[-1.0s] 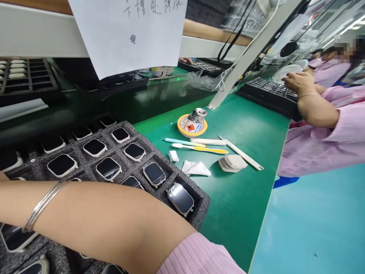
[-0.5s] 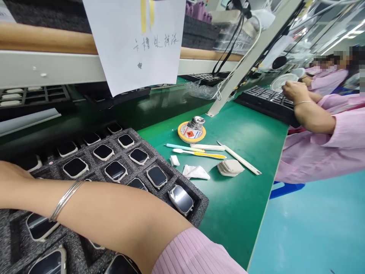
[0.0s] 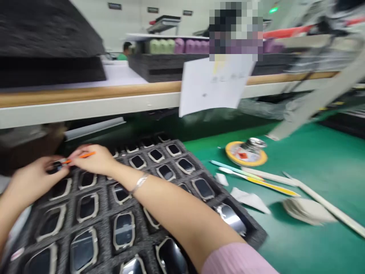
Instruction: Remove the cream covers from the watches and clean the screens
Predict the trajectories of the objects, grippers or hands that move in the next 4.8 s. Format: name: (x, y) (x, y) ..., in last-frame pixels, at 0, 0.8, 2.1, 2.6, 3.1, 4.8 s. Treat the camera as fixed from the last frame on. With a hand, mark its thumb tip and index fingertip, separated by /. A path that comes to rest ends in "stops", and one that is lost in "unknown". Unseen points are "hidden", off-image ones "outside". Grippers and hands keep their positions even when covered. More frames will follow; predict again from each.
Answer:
orange stick tool: (80, 157) (82, 163) (79, 158) (77, 159) (92, 172) (260, 202)
cream smartwatch: (55, 166) (48, 176) (53, 167) (58, 167) (56, 168) (18, 190)
right hand: (70, 161)/(69, 162) (67, 164)/(70, 163) (70, 161)/(70, 163) (72, 163)/(70, 164) (85, 174)/(80, 174) (313, 187)/(308, 182)

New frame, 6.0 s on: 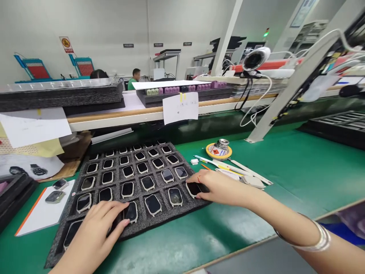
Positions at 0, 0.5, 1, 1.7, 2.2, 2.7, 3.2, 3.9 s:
stack of cream smartwatches: hidden hidden hidden (139, 176) (143, 187) (149, 192) (151, 193) (152, 197)
left hand: (126, 221)/(128, 207) (123, 195)/(123, 193) (143, 186)/(140, 183) (146, 175)/(144, 176) (144, 172)/(153, 179) (141, 173)/(156, 180) (163, 209)/(157, 185) (166, 215)/(155, 183)
right hand: (199, 194)/(186, 184) (181, 181)/(175, 172) (158, 187)/(156, 177) (158, 172)/(159, 161) (145, 195)/(140, 170) (140, 209)/(140, 165) (143, 211)/(143, 163) (142, 212)/(140, 178)

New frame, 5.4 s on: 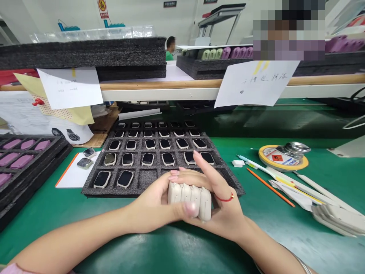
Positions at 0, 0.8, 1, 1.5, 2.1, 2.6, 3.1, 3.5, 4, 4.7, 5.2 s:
white cleaning cloth: (292, 193) (292, 193) (292, 193) (292, 193) (292, 193) (292, 193) (285, 183) (299, 146) (155, 183) (161, 175) (177, 160)
stack of cream smartwatches: (189, 200) (188, 204) (188, 203) (186, 200) (186, 199) (174, 180) (165, 174) (166, 179) (161, 182) (168, 186) (168, 185)
left hand: (204, 205)/(198, 181) (168, 160)/(193, 177) (164, 154)/(195, 179) (170, 158)/(194, 184) (177, 161)/(194, 183) (194, 198)/(181, 177) (184, 184)/(171, 162) (182, 193)/(173, 170) (179, 197)/(174, 173) (183, 198)/(176, 176) (183, 201)/(176, 175)
right hand: (173, 210)/(194, 156) (171, 210)/(197, 158) (171, 210)/(190, 165) (169, 211)/(192, 155) (169, 210)/(194, 153) (169, 214)/(183, 148) (278, 174)/(287, 179) (300, 132)/(307, 143) (160, 185)/(158, 190) (163, 174)/(163, 177) (180, 155)/(179, 159)

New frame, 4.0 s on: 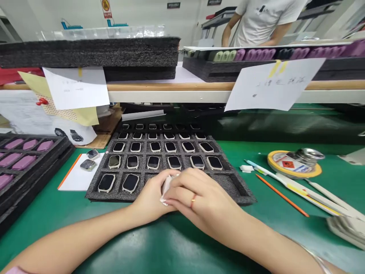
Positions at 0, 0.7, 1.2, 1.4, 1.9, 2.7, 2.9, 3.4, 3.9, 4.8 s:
white cleaning cloth: (167, 190) (172, 181) (190, 166) (177, 198) (184, 183) (202, 223) stops
stack of cream smartwatches: (169, 187) (177, 192) (178, 191) (174, 190) (177, 189) (170, 193) (169, 208) (165, 203) (169, 217) (171, 208)
left hand: (190, 205)/(183, 178) (194, 206)/(186, 182) (195, 209)/(186, 181) (192, 208)/(184, 180) (194, 206)/(184, 178) (192, 214)/(168, 166) (197, 236)/(173, 180) (188, 226)/(178, 189) (184, 226)/(190, 203) (192, 236)/(178, 190)
right hand: (171, 192)/(169, 197) (174, 179)/(173, 183) (192, 160)/(191, 164) (183, 185)/(181, 191) (186, 179)/(184, 182) (186, 209)/(175, 160) (157, 221)/(152, 166) (173, 230)/(172, 155) (158, 231)/(157, 162) (159, 227)/(168, 158)

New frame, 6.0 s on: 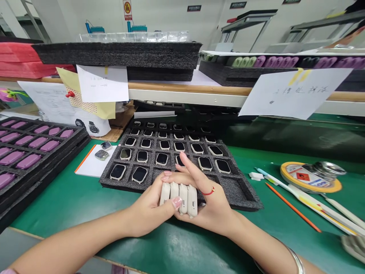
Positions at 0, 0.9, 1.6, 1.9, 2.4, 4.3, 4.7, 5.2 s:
stack of cream smartwatches: (179, 199) (172, 203) (174, 207) (179, 197) (163, 190) (164, 194) stops
cream smartwatch: hidden hidden hidden hidden (173, 189) (175, 200) (175, 199) (172, 197)
left hand: (183, 199)/(180, 176) (189, 223)/(180, 182) (185, 226)/(186, 193) (195, 235)/(180, 171) (165, 178)/(179, 187) (161, 185)/(181, 185) (162, 186)/(180, 186) (159, 175)/(184, 190)
right hand: (171, 203)/(181, 153) (199, 187)/(189, 151) (158, 229)/(165, 162) (166, 205)/(179, 153) (174, 200)/(179, 204) unknown

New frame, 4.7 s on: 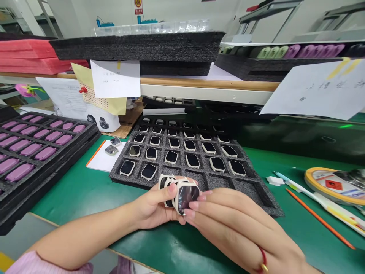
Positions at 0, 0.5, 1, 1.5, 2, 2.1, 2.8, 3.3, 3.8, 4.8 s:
stack of cream smartwatches: (176, 193) (174, 193) (168, 180) (173, 190) (174, 195) (175, 193) (175, 194) (176, 195) (175, 196) (162, 181)
cream smartwatch: (188, 199) (186, 196) (218, 173) hidden hidden hidden (217, 182) stops
cream smartwatch: hidden hidden (172, 180) (180, 190) (181, 195) (181, 193) (180, 195) (182, 196) (183, 198) (197, 174)
clear screen film: hidden hidden hidden hidden hidden (181, 193) (213, 156) (204, 174) (182, 200) hidden
left hand: (176, 185)/(194, 186) (173, 173)/(197, 190) (176, 168)/(180, 174) (175, 166)/(188, 190) (178, 169)/(190, 198) (177, 169)/(188, 194) (175, 169)/(194, 188) (175, 169)/(196, 191) (174, 171)/(190, 193) (172, 171)/(175, 171)
right hand: (213, 230)/(189, 217) (183, 206)/(186, 179) (214, 180)/(211, 164) (183, 213)/(185, 193) (178, 211)/(181, 201) (181, 203)/(183, 204) (223, 165)/(226, 157) (212, 187)/(209, 188) (198, 217)/(181, 211) (196, 181)/(195, 165)

